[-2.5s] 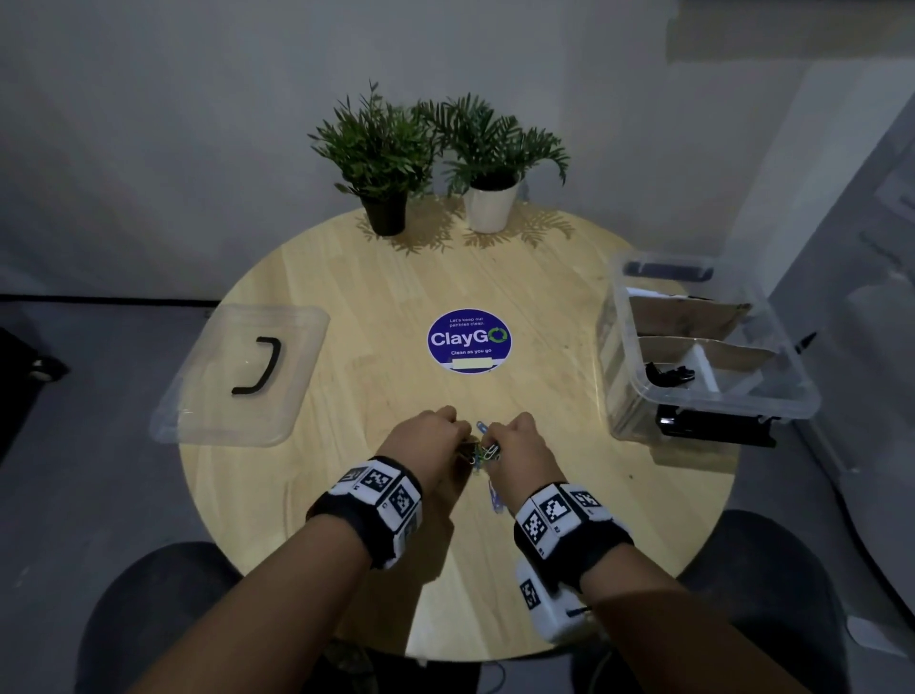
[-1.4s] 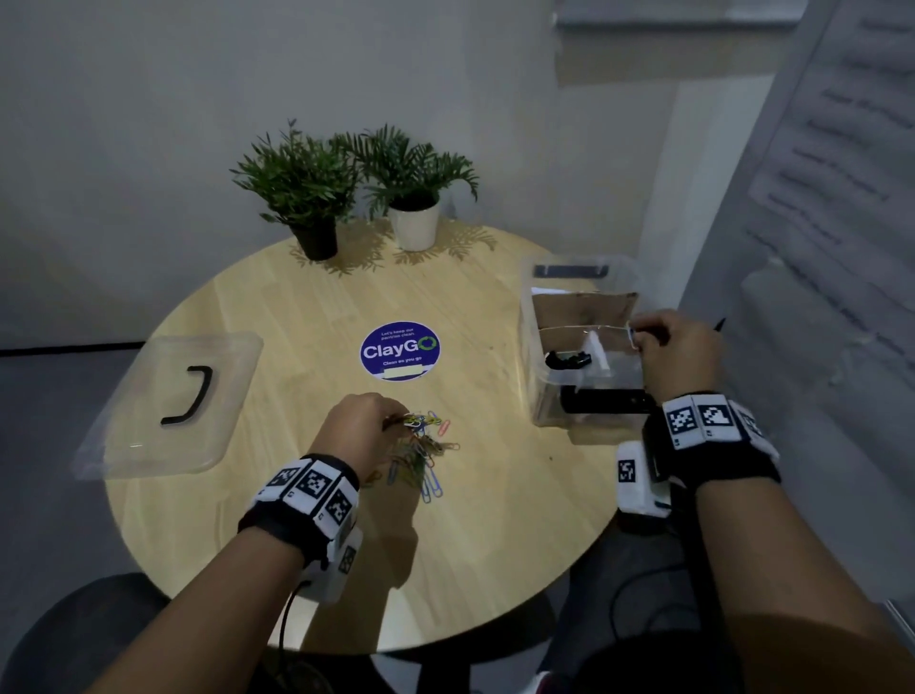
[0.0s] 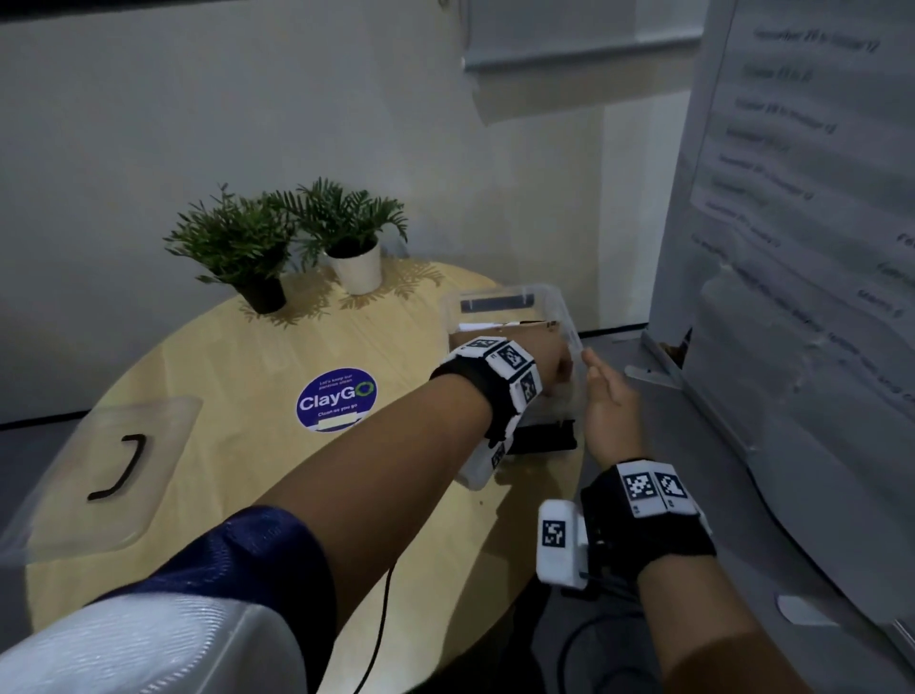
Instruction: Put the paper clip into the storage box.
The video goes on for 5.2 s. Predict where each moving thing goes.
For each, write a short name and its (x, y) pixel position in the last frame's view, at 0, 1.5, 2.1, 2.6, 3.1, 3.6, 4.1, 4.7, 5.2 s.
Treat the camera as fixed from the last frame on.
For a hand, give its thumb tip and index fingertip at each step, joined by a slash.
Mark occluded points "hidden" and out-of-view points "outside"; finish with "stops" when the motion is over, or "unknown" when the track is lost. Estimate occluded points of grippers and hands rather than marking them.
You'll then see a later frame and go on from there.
bunch of colorful paper clips: hidden (331, 517) (351, 487) (536, 370) hidden hidden hidden hidden hidden
bunch of colorful paper clips: hidden (315, 525) (312, 521) (315, 520) (378, 419) hidden hidden hidden hidden
left hand: (555, 377)/(558, 367) (300, 535)/(312, 517) (299, 525)/(302, 523) (308, 526)/(303, 524) (378, 429)/(370, 428) (562, 367)/(556, 352) (272, 524)/(286, 510) (271, 540)/(284, 532) (281, 543)/(278, 534)
right hand: (596, 367)/(584, 347) (334, 518)/(333, 512) (354, 469)/(350, 467) (548, 370)/(548, 368) (564, 353)/(556, 346) (586, 373)/(576, 356) (386, 435)/(378, 416) (340, 544)/(333, 548) (328, 535)/(336, 515)

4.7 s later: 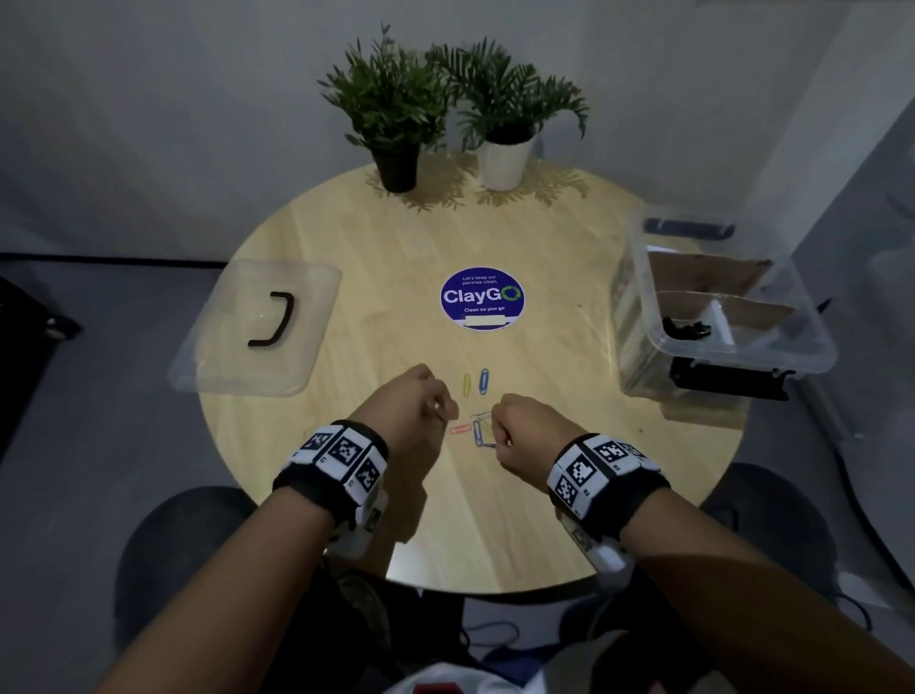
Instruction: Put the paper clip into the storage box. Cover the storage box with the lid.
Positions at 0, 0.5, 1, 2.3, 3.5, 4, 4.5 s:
small bunch of colorful paper clips: (480, 431) (476, 428) (482, 431) (510, 396) hidden hidden hidden
left hand: (438, 421)/(449, 416) (446, 426)/(443, 417) (461, 436)/(458, 431) (466, 381)/(462, 382) (764, 315)/(749, 314) (334, 305)/(306, 288) (228, 332)/(191, 343)
right hand: (505, 439)/(500, 441) (485, 428)/(489, 411) (498, 426)/(497, 421) (522, 388)/(517, 394) (823, 360)/(814, 319) (449, 320)/(440, 311) (303, 344)/(324, 323)

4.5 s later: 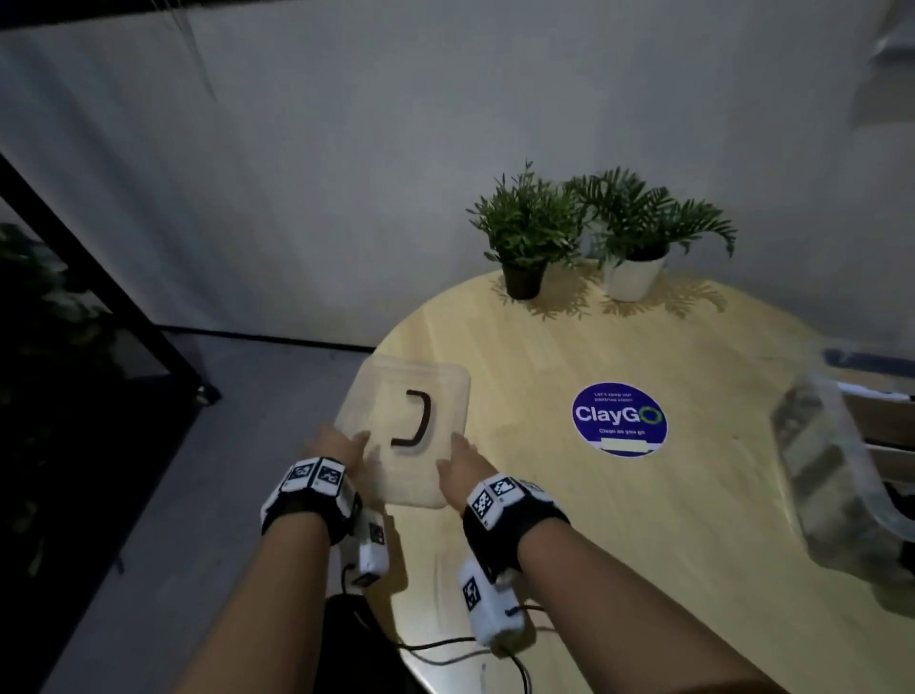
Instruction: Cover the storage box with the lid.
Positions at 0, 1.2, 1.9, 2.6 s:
clear plastic lid with black handle: (402, 428) outside (856, 452) (897, 443)
clear storage box with dividers: (855, 465) (855, 465) (813, 488) (841, 475)
left hand: (368, 432)/(332, 438) (857, 430)/(785, 398) (791, 465)/(729, 436) (850, 446)/(763, 392)
right hand: (441, 456)/(457, 432) outside outside outside

